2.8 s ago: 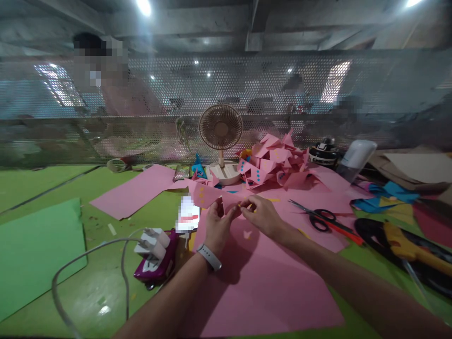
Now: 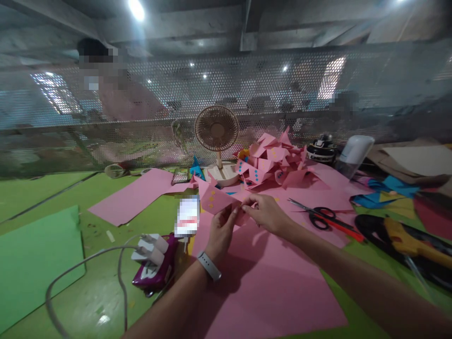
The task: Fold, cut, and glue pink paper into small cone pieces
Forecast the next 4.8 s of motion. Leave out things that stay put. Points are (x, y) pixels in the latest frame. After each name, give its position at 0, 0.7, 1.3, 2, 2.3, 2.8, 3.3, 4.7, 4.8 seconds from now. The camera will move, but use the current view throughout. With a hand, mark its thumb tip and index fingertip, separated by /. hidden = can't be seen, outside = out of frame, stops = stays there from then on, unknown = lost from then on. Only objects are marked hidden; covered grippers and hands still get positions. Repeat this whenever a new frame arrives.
folded pink paper piece with yellow dots: (220, 201) (222, 201) (222, 204) (222, 203) (222, 203) (222, 203) (226, 201) (229, 205) (229, 206)
left hand: (240, 209)/(242, 204) (239, 208)/(242, 206) (237, 207)/(241, 210) (232, 204)/(240, 208) (232, 204)/(239, 204) (232, 205)/(237, 202) (234, 207)/(237, 207) (238, 207)/(241, 211) (238, 208)/(241, 210)

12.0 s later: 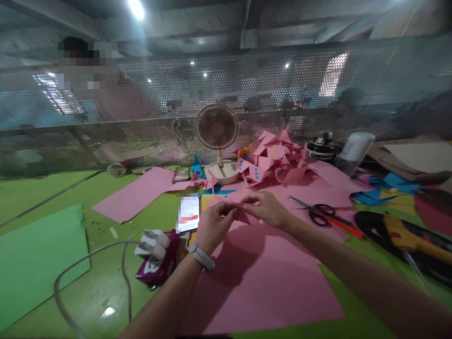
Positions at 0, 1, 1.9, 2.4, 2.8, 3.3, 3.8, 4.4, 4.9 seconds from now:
folded pink paper piece with yellow dots: (236, 202) (236, 199) (237, 202) (235, 201) (227, 198) (223, 201) (226, 202) (228, 199) (227, 205)
left hand: (238, 210)/(240, 208) (239, 209)/(239, 210) (241, 212)/(236, 221) (221, 197)/(226, 210) (233, 202)/(238, 203) (237, 207)/(237, 203) (244, 212)/(241, 214) (244, 212)/(245, 212) (242, 214)/(239, 213)
right hand: (242, 206)/(239, 209) (242, 209)/(242, 199) (247, 209)/(240, 201) (247, 194)/(246, 187) (241, 201)/(241, 193) (254, 192)/(252, 191) (306, 218)/(300, 218) unknown

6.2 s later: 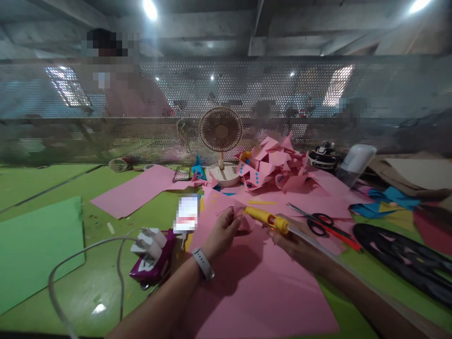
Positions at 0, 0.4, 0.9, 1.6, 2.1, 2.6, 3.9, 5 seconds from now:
yellow hot glue gun: (273, 221) (272, 222) (272, 223) (315, 207) (398, 245) (390, 243) (396, 253) (396, 253)
left hand: (247, 216)/(238, 222) (248, 216)/(240, 223) (247, 216)/(238, 223) (246, 216)/(240, 220) (247, 217)/(244, 219) (245, 214)/(240, 220) (236, 206)/(232, 214) (237, 208)/(235, 214)
right hand: (271, 230)/(273, 233) (271, 233)/(272, 234) (272, 234)/(270, 232) (310, 218)/(310, 208) (403, 257)/(406, 246) (378, 239)/(376, 231) (253, 239)/(249, 241) (255, 237)/(253, 244)

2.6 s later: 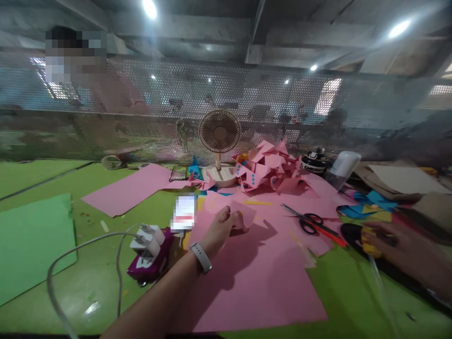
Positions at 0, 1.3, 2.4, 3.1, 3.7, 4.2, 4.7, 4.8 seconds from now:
folded pink paper piece with yellow dots: (230, 207) (221, 203) (222, 205) (225, 206) (223, 205) stops
tiny yellow paper cutout: hidden hidden hidden (244, 215) (241, 206) (241, 207) hidden hidden
left hand: (243, 212)/(238, 218) (235, 204)/(230, 212) (235, 207)/(233, 213) (237, 208)/(237, 213) (243, 212)/(245, 210) (243, 214)/(245, 214) stops
right hand: (362, 236)/(360, 229) (250, 237)/(246, 239) (252, 236)/(249, 242) (246, 214)/(245, 217) (243, 208)/(241, 209) stops

